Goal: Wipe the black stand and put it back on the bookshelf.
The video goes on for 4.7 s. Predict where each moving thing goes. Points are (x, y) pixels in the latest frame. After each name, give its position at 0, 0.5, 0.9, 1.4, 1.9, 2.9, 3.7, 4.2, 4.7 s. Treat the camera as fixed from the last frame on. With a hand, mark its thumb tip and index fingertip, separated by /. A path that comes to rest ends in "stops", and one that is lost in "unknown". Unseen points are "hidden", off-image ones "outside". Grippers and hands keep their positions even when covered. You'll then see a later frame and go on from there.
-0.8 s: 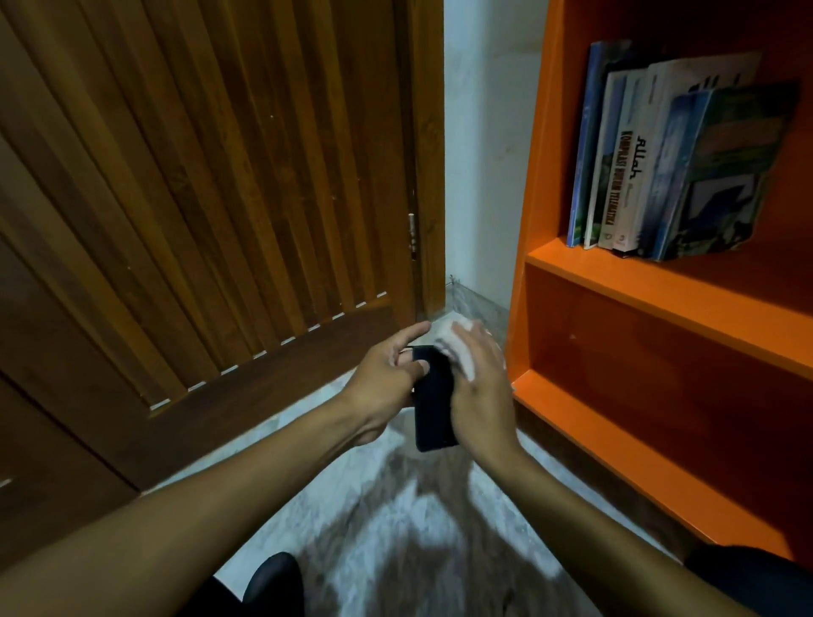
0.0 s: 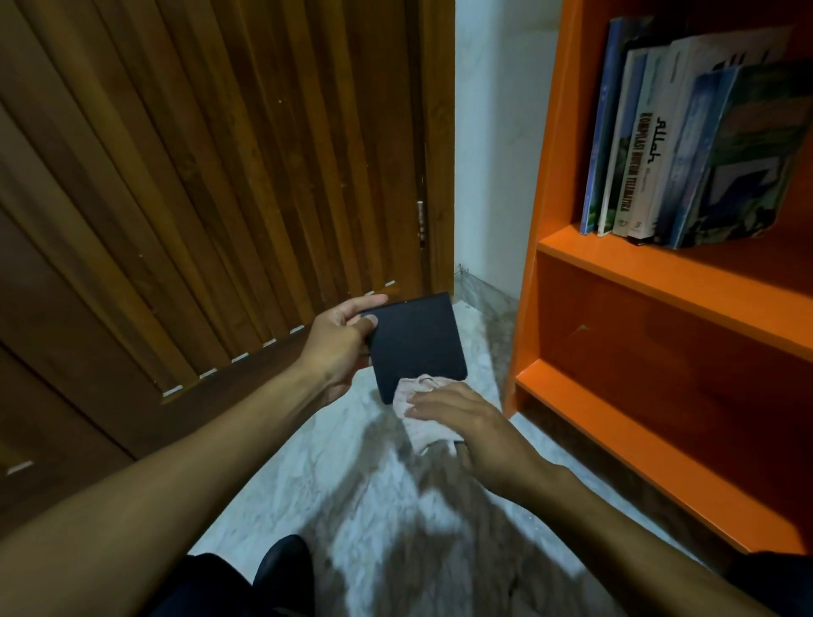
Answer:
black metal bookend stand: (417, 346) (421, 371) (390, 354) (417, 409) (428, 404) (772, 215) outside outside (778, 229)
pale pink cloth: (424, 412) (456, 329) (425, 412) hidden hidden hidden hidden hidden hidden
row of books: (680, 142) (680, 142) (680, 142) (680, 142) (680, 142) (680, 142) (680, 142) (693, 96) (685, 114)
left hand: (370, 318)/(390, 303) (391, 330)/(409, 316) (344, 324)/(359, 310) (391, 354)/(411, 351) (410, 351)/(428, 349) (696, 274)/(743, 276) (670, 197)/(607, 143) (751, 149)/(613, 137) (742, 151)/(619, 128)
right hand: (447, 425)/(407, 408) (441, 348)/(427, 322) (433, 428)/(412, 414) (486, 507)/(490, 513) (489, 550)/(487, 547) (802, 130)/outside outside outside (776, 234)/(801, 227)

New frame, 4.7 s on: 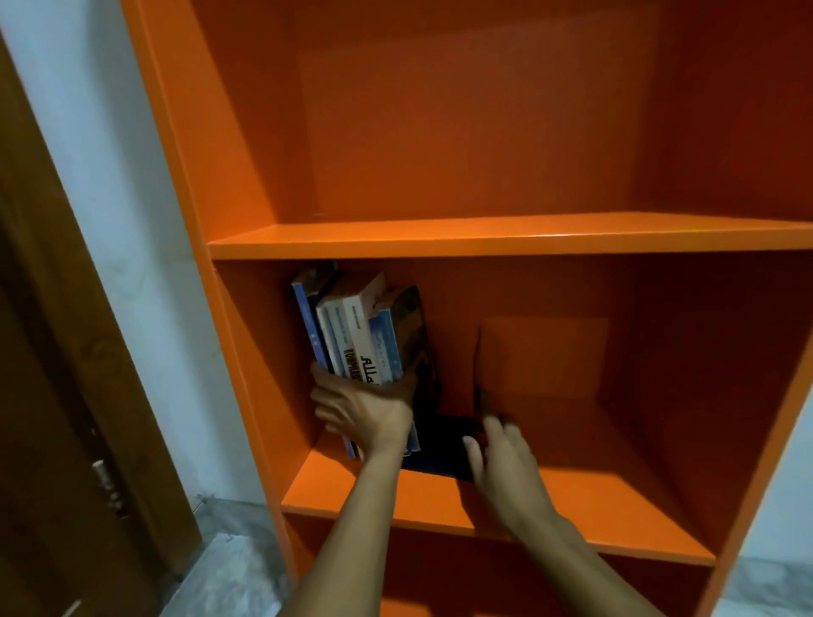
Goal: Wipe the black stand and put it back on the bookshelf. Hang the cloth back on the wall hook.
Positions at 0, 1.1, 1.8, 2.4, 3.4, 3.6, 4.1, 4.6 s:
black metal bookend stand: (467, 426) (390, 381) hidden hidden hidden hidden hidden hidden
row of books: (366, 356) (345, 355) (344, 412) (344, 412) (344, 412) (344, 412) hidden hidden
left hand: (417, 370)/(317, 364) (332, 408)/(319, 351) outside outside outside unknown
right hand: (470, 436)/(479, 418) (382, 436)/(379, 441) outside outside outside unknown

